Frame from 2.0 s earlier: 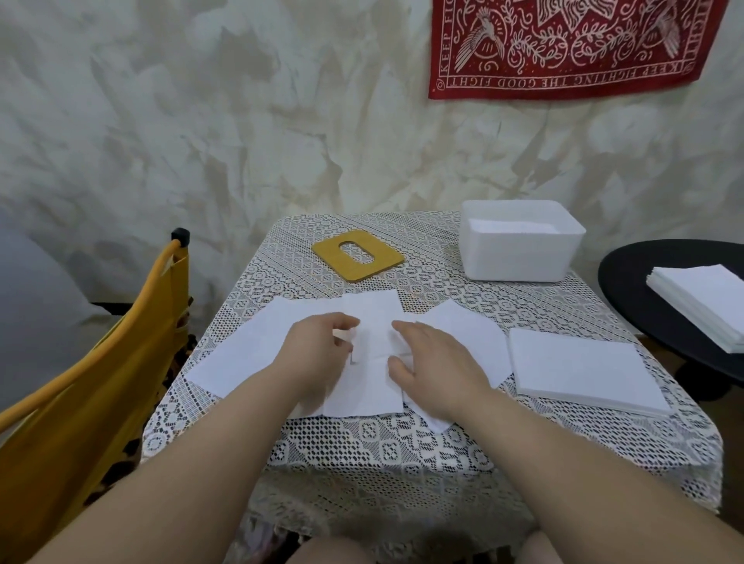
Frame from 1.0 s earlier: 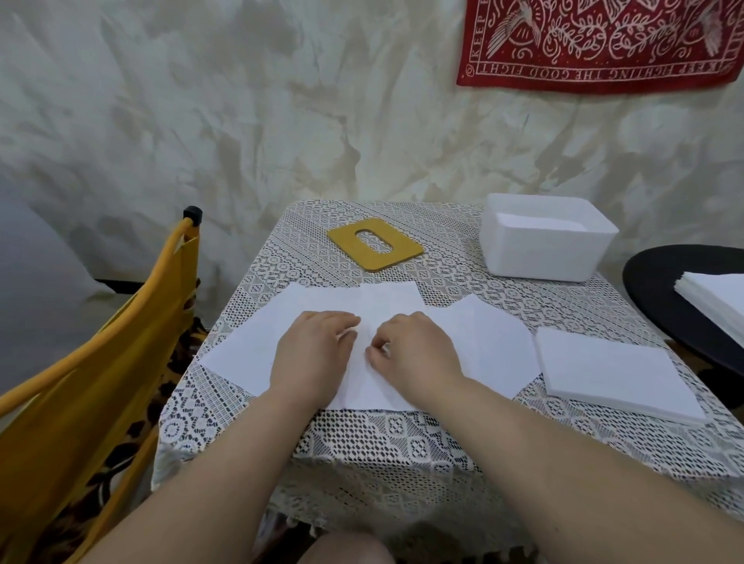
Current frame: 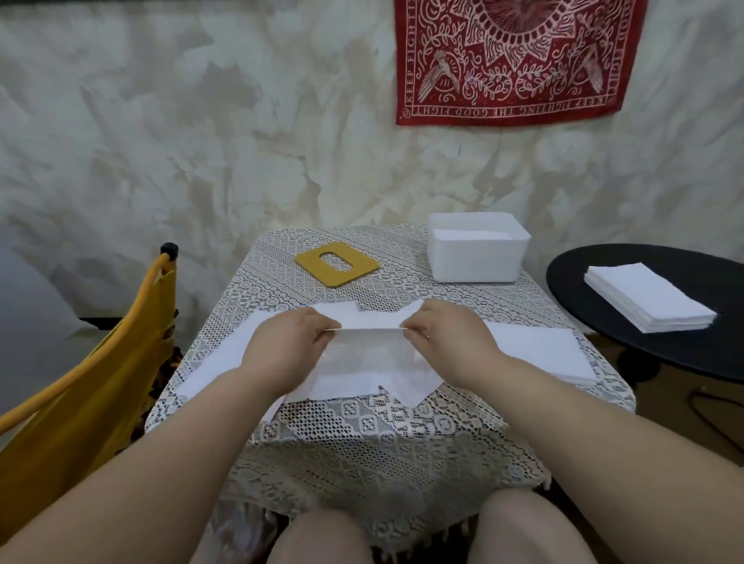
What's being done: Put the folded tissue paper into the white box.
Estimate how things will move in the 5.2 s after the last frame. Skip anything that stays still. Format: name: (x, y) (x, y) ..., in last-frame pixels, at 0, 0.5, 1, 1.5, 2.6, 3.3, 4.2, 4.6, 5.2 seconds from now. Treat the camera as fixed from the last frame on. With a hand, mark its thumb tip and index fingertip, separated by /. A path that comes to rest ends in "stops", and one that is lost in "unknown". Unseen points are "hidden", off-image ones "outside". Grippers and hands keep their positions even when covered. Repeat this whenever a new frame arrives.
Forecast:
white tissue sheet: (372, 330) (477, 290) (533, 338) (533, 347) (533, 347) (544, 347) stops
left hand: (333, 323)/(341, 316) (425, 273)/(429, 270) (484, 344)/(484, 336) (493, 364)/(474, 339) (488, 359)/(482, 342) (477, 357)/(485, 341) (365, 364)/(353, 327) (316, 363)/(301, 337) (302, 342)/(306, 339)
right hand: (403, 321)/(397, 324) (528, 275)/(518, 272) (583, 366)/(574, 357) (570, 375)/(578, 348) (571, 372)/(581, 355) (546, 395)/(541, 346) (409, 383)/(410, 330) (344, 372)/(350, 330) (356, 336)/(364, 330)

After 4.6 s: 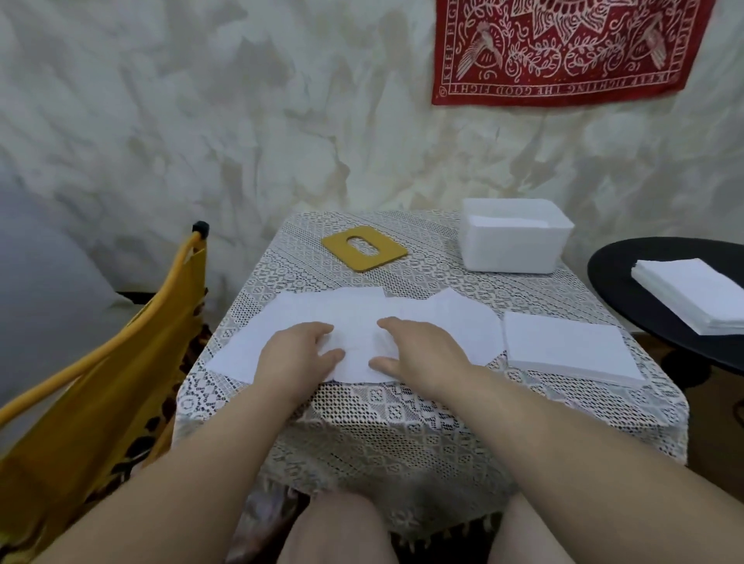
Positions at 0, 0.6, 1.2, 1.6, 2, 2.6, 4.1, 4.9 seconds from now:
white tissue sheet: (343, 312) (354, 313) (428, 334) (461, 330) (479, 335) (503, 323) (575, 342) (578, 344)
left hand: (342, 347)/(327, 320) (330, 325)/(333, 322) (417, 264)/(432, 242) (438, 276)/(445, 245) (453, 297)/(462, 298) (450, 286)/(455, 286) (520, 349)/(522, 343) (524, 343)/(511, 322)
right hand: (370, 357)/(378, 315) (385, 322)/(392, 316) (439, 301)/(442, 272) (466, 303)/(464, 305) (465, 304)/(466, 302) (566, 298)/(560, 303) (636, 369)/(630, 361) (625, 362)/(632, 345)

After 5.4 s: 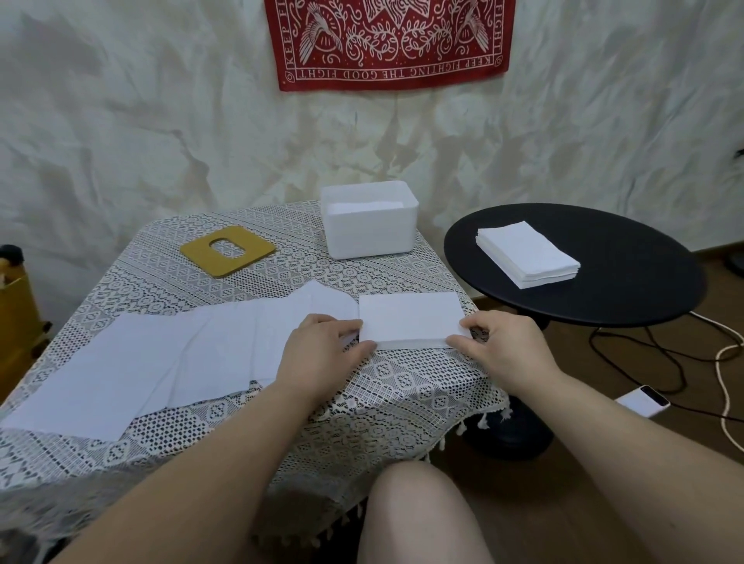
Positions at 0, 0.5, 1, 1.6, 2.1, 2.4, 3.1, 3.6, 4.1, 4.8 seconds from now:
white tissue sheet: (221, 347) (221, 347) (221, 347) (221, 347) (221, 347) (221, 347) (207, 322) (270, 317) (277, 354) (224, 295)
left hand: (373, 336)/(359, 313) (372, 331)/(366, 310) (371, 336)/(378, 312) (374, 338)/(366, 296) (280, 385)/(264, 326) (251, 376)/(241, 350) (197, 307)/(196, 324) (222, 293)/(189, 269) (222, 320)/(215, 285) (189, 261)/(203, 237)
right hand: (448, 334)/(460, 318) (448, 336)/(460, 324) (416, 351)/(422, 308) (410, 341)/(417, 301) (291, 375)/(301, 316) (268, 385)/(281, 341) (252, 338)/(271, 273) (305, 291)/(309, 254) (322, 306)/(337, 258) (262, 272)/(263, 200)

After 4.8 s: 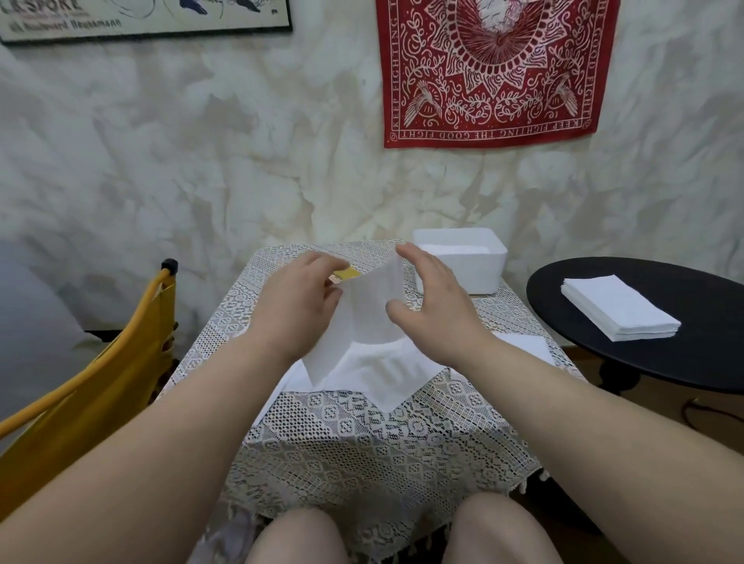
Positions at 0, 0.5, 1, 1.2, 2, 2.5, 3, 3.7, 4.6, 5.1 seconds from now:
white tissue sheet: (355, 314) (364, 336) (390, 357) (396, 349) (481, 320) (498, 333) (503, 350) (503, 353) (504, 353) (497, 351)
left hand: (334, 285)/(346, 267) (349, 283)/(353, 292) (369, 297)/(373, 290) (369, 306)/(373, 293) (432, 303)/(434, 306) (451, 338)/(454, 336) (457, 360)/(460, 357) (464, 373)/(458, 359) (461, 368)/(453, 356) (456, 362)/(461, 343)
right hand: (391, 299)/(397, 242) (378, 302)/(373, 281) (382, 312)/(387, 319) (417, 333)/(412, 325) (527, 309)/(523, 312) (542, 341)/(535, 334) (550, 370)/(544, 369) (546, 378)/(543, 374) (538, 376)/(551, 383) (517, 379)/(520, 344)

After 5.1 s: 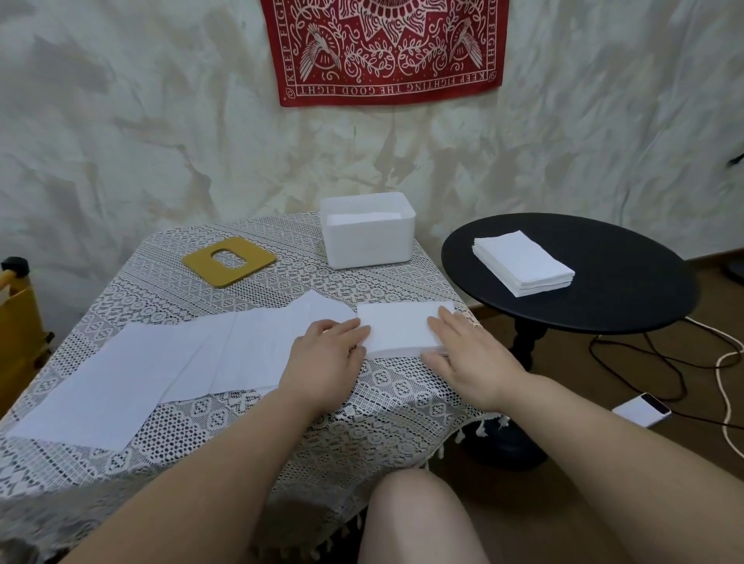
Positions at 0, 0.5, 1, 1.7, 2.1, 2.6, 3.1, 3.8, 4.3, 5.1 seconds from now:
white tissue sheet: (230, 351) (230, 351) (230, 351) (207, 346) (213, 349) (206, 339) (210, 314) (267, 264) (286, 255) (395, 297)
left hand: (362, 340)/(370, 319) (364, 337)/(369, 316) (270, 376)/(256, 323) (205, 370)/(215, 353) (211, 329)/(218, 326) (191, 300)/(207, 290) (190, 273)/(202, 261) (235, 229)/(250, 212) (261, 215)/(273, 205) (357, 298)/(363, 297)
right hand: (423, 349)/(429, 312) (417, 345)/(426, 308) (296, 363)/(307, 309) (260, 384)/(264, 351) (234, 375)/(247, 328) (217, 314)/(226, 275) (235, 294)/(233, 264) (276, 266)/(287, 224) (308, 237)/(308, 246) (445, 305)/(441, 303)

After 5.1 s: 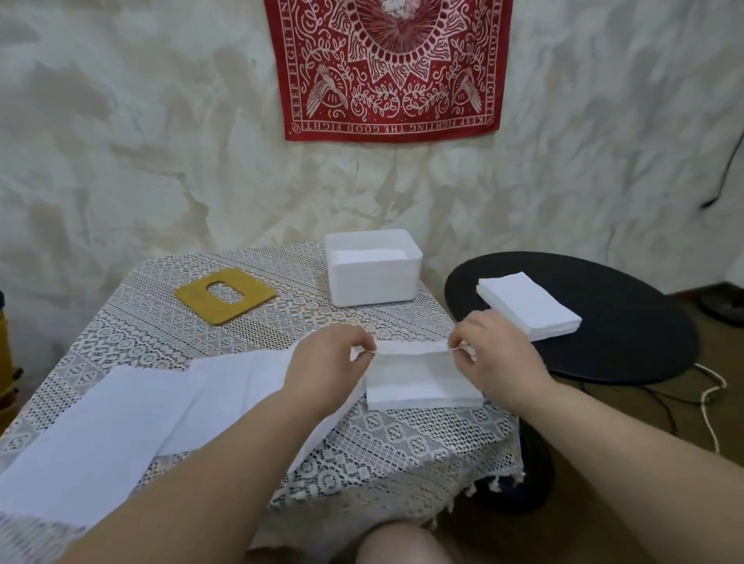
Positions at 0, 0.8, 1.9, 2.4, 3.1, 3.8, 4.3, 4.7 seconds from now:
white tissue sheet: (413, 349) (417, 375) stops
left hand: (369, 346)/(375, 345) (381, 394)/(374, 390) (396, 389)/(381, 350) (396, 389)/(378, 348) (275, 397)/(242, 357) (257, 405)/(235, 407) (245, 392)/(230, 401) (240, 415)/(227, 430)
right hand: (460, 354)/(455, 352) (443, 395)/(453, 396) (416, 385)/(423, 347) (416, 387)/(428, 347) (283, 392)/(295, 340) (269, 407)/(276, 372) (266, 414)/(269, 372) (273, 402)/(265, 369)

